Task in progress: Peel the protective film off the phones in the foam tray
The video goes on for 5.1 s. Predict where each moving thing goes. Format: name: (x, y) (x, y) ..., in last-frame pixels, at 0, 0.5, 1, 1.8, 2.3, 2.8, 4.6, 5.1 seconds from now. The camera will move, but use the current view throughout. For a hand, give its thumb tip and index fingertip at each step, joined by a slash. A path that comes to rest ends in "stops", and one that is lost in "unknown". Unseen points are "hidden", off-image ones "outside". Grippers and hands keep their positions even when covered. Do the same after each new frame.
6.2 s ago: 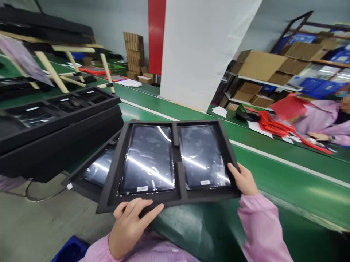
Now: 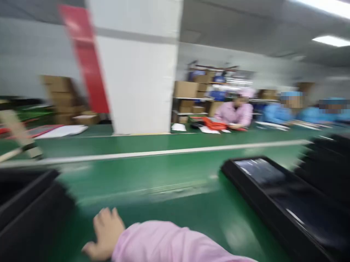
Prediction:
black four-slot foam phone tray: (19, 188) outside outside outside (74, 242) (172, 224) (167, 251) (161, 234)

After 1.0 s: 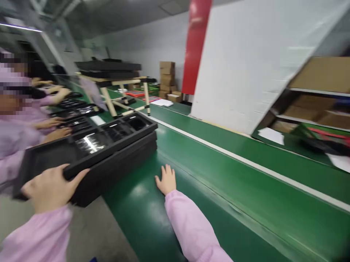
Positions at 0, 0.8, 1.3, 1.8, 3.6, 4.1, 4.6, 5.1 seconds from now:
black four-slot foam phone tray: (90, 146) (96, 151) (132, 187) (205, 253) (206, 245) (202, 237) (208, 247) (205, 244)
black smartphone: (92, 143) (92, 143) (92, 143) (92, 143) (92, 143) (92, 143) (178, 208) (178, 225)
left hand: (81, 170)/(62, 167) (87, 178)/(72, 178) outside outside/(150, 257) unknown
right hand: (156, 176)/(162, 166) (154, 175)/(158, 167) (198, 178)/(186, 178) unknown

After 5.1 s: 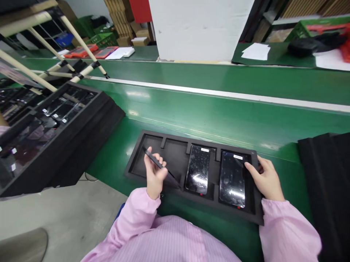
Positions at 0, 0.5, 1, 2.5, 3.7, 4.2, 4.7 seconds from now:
black four-slot foam phone tray: (189, 171) (192, 171) (186, 169) (202, 164) (217, 181) (213, 183) (213, 183)
black smartphone: (161, 167) (164, 158) (173, 159) (225, 163) stops
clear protective film with label: (232, 179) (232, 179) (232, 179) (232, 179) (232, 179) (232, 179) (174, 170)
left hand: (164, 164)/(155, 153) (157, 140)/(180, 145) (182, 158)/(162, 141) (179, 142)/(181, 136) (165, 138)/(163, 134) (167, 129)/(169, 130) (167, 129)/(169, 131)
right hand: (246, 164)/(252, 156) (246, 163)/(251, 156) (247, 164)/(251, 155) (237, 194)/(234, 187) (177, 145)/(177, 143) (175, 146)/(172, 141) (174, 143)/(171, 145)

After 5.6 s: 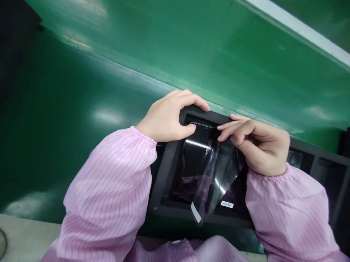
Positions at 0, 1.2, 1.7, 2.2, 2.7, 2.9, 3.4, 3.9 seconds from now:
black four-slot foam phone tray: (246, 178) (246, 181) (248, 183) (251, 186) (271, 186) (267, 186) (271, 192) (262, 191)
clear protective film with label: (211, 178) (197, 169) (158, 159) (190, 155) (196, 169) stops
clear protective film with label: (232, 191) (232, 191) (232, 191) (232, 191) (232, 191) (232, 191) (232, 191) (232, 178)
left hand: (190, 126)/(206, 114) (194, 138)/(210, 115) (190, 134)/(200, 114) (191, 134)/(202, 113) (192, 132)/(201, 123) (195, 126)/(201, 120) (197, 125)/(198, 115) (196, 124)/(197, 113)
right hand: (231, 135)/(238, 146) (214, 144)/(207, 128) (210, 133)/(202, 123) (233, 128)/(225, 112) (281, 146)/(269, 145) (281, 151)/(270, 149) (253, 152)/(249, 145) (262, 153)/(253, 156)

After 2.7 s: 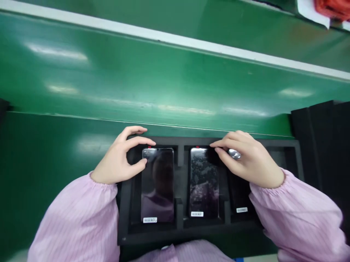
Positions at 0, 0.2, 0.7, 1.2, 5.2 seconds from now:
black four-slot foam phone tray: (216, 186) (210, 188) (214, 193) (208, 193) hidden
clear protective film with label: (204, 182) (204, 182) (204, 182) (200, 183) (195, 193)
left hand: (144, 155)/(151, 145) (144, 151)/(148, 144) (144, 149)/(147, 140) (144, 149)/(146, 138) unknown
right hand: (217, 148)/(210, 149) (221, 151)/(215, 151) (201, 158)/(199, 152) (207, 157)/(201, 162) (209, 177)/(198, 171)

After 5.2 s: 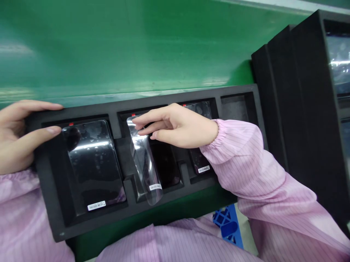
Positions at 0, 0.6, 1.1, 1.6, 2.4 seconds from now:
black four-slot foam phone tray: hidden (161, 155) (151, 161) (158, 159) (156, 162)
clear protective film with label: (145, 160) (153, 151) (159, 164) stops
right hand: (155, 137)/(130, 129) (164, 117)/(139, 122) (229, 86)/(221, 76) (209, 119)/(200, 112) (200, 117)/(197, 115)

